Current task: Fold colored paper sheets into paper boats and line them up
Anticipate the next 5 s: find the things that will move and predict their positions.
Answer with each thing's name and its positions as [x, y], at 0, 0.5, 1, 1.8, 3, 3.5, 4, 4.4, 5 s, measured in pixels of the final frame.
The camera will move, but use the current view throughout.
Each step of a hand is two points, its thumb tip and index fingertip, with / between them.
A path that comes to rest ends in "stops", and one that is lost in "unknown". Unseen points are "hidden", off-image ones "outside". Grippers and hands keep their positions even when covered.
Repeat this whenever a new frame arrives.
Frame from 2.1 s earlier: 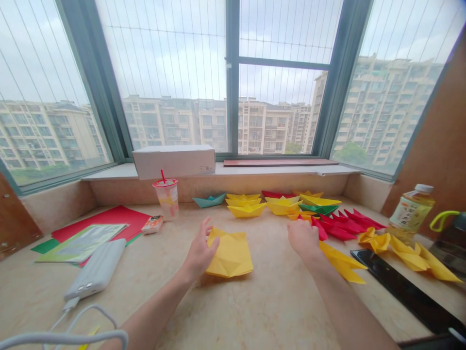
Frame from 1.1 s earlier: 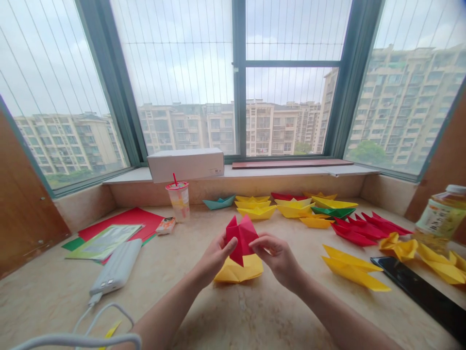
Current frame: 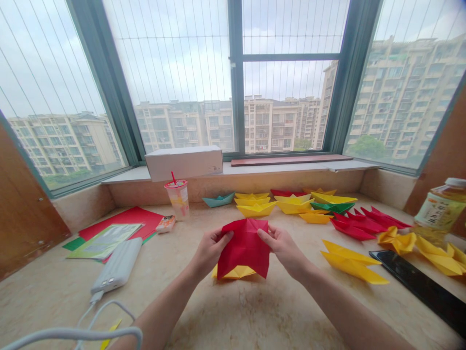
red origami paper: [244, 248] [239, 248] [247, 250] [237, 269] stops
yellow origami paper: [352, 262] [352, 262] [352, 262] [364, 260] [247, 252] [240, 242] [246, 238] [247, 240] [238, 246]
left hand: [235, 233]/[239, 228] [229, 228]/[231, 226] [242, 256]/[251, 249] [242, 253]/[248, 253] [256, 258]/[257, 246] [245, 242]/[244, 241] [244, 243]/[245, 231] [239, 233]/[242, 226] [233, 235]/[229, 228]
right hand: [258, 229]/[251, 227] [251, 245]/[254, 225] [252, 250]/[246, 227] [314, 248]/[312, 240] [267, 235]/[263, 238] [256, 241]/[252, 242] [266, 228]/[268, 230] [261, 234]/[256, 224] [250, 243]/[254, 226]

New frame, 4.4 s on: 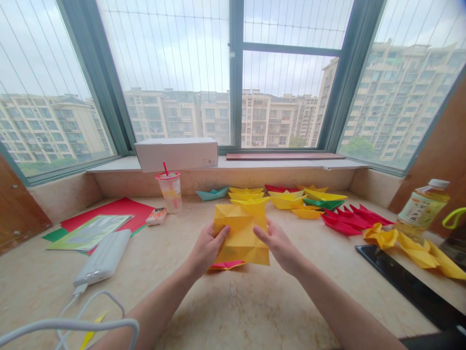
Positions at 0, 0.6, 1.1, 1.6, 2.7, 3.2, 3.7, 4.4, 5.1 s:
yellow origami paper: [241, 233] [231, 239] [224, 246] [229, 246] [227, 259] [227, 259] [227, 259] [227, 259] hidden
yellow origami paper: [307, 213] [307, 213] [307, 213] [307, 213] [307, 211] [235, 239] [242, 230] [239, 232] [238, 241]
left hand: [232, 227]/[235, 220] [225, 229]/[221, 222] [212, 237]/[212, 222] [235, 250]/[239, 247] [227, 233]/[232, 233] [243, 247]/[240, 220] [238, 239]/[242, 228] [231, 225]/[230, 219] [228, 236]/[232, 226]
right hand: [254, 228]/[249, 218] [243, 236]/[247, 221] [244, 251]/[239, 254] [249, 252]/[242, 255] [301, 215]/[300, 217] [253, 235]/[249, 235] [262, 220]/[259, 216] [251, 229]/[256, 209] [321, 222]/[319, 220]

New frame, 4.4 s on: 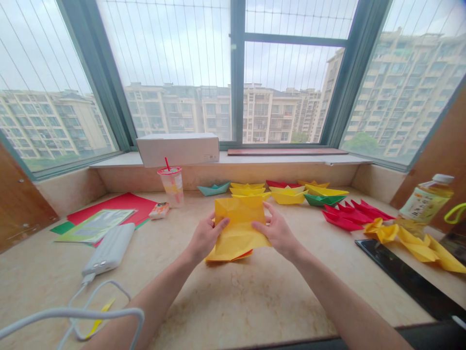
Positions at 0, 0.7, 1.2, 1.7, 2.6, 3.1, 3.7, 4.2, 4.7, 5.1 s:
stack of creased paper sheets: [232, 258] [232, 258] [232, 258] [232, 258] [232, 258] [232, 258] [228, 251] [228, 248] [234, 224] [234, 230]
yellow origami paper: [240, 225] [239, 233] [231, 238] [231, 238] [231, 238] hidden hidden hidden hidden hidden
red origami paper: [343, 220] [345, 217] [297, 206] [241, 228] [234, 225] [229, 236] [230, 237] [232, 240] [238, 222] [235, 234]
left hand: [232, 219]/[231, 214] [229, 230]/[232, 220] [233, 239]/[231, 248] [238, 231]/[245, 233] [224, 213]/[222, 209] [216, 226]/[214, 209] [222, 234]/[226, 229] [224, 235]/[227, 223] [223, 215]/[210, 196] [232, 226]/[226, 219]
right hand: [252, 223]/[257, 203] [321, 217]/[319, 215] [294, 206]/[294, 205] [249, 227]/[249, 227] [249, 225]/[253, 204] [242, 237]/[233, 231] [245, 235]/[242, 230] [243, 238]/[239, 216] [254, 217]/[265, 196] [249, 223]/[254, 203]

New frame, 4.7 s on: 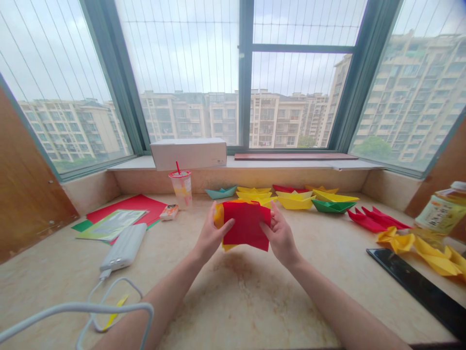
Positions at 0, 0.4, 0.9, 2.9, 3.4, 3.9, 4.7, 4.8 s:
stack of creased paper sheets: [244, 226] [243, 232] [247, 240] [232, 251] stops
red origami paper: [246, 225] [243, 236] [247, 240] [230, 247] stops
red origami paper: [371, 222] [371, 222] [371, 222] [360, 217] [363, 218] [341, 206] [237, 224] [238, 226]
left hand: [231, 217]/[218, 199] [240, 228]/[234, 221] [241, 228]/[244, 225] [242, 251]/[251, 247] [241, 245]/[247, 245] [238, 240]/[245, 237] [234, 219]/[235, 216] [233, 218]/[233, 212]
right hand: [262, 220]/[272, 199] [257, 226]/[261, 206] [260, 225]/[258, 225] [360, 219]/[363, 222] [362, 223]/[359, 225] [343, 214]/[342, 220] [263, 227]/[258, 226] [263, 224]/[258, 223]

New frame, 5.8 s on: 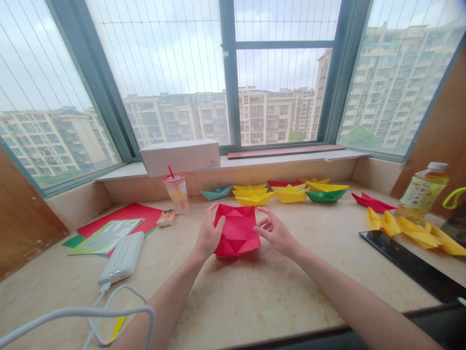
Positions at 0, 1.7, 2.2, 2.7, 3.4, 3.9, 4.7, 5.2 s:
red origami paper: [237, 230] [235, 243] [235, 243] [235, 243] [235, 243] [235, 243] [235, 243] hidden
yellow origami paper: [382, 222] [373, 217] [343, 200] [220, 222] [235, 217] [243, 228] [243, 232] [254, 228]
left hand: [224, 216]/[219, 204] [231, 229]/[242, 225] [232, 231]/[242, 224] unknown
right hand: [254, 228]/[255, 212] [357, 211]/[362, 208] [338, 203]/[336, 204] [246, 226]/[242, 229] [258, 220]/[253, 210] [261, 213]/[259, 201] [247, 240]/[246, 236] [256, 226]/[259, 228]

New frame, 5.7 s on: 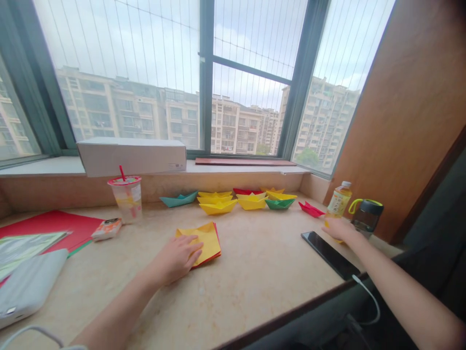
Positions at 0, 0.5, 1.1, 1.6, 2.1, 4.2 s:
stack of creased paper sheets: [204, 247] [204, 247] [204, 247] [204, 247] [204, 247] [203, 232]
yellow origami paper: hidden hidden [215, 238] [199, 238] [193, 245] [202, 239]
left hand: [200, 251]/[204, 247] [203, 243]/[207, 230] [210, 239]/[203, 223] [197, 226]/[186, 211] [182, 235]/[187, 228] [195, 228]/[190, 218]

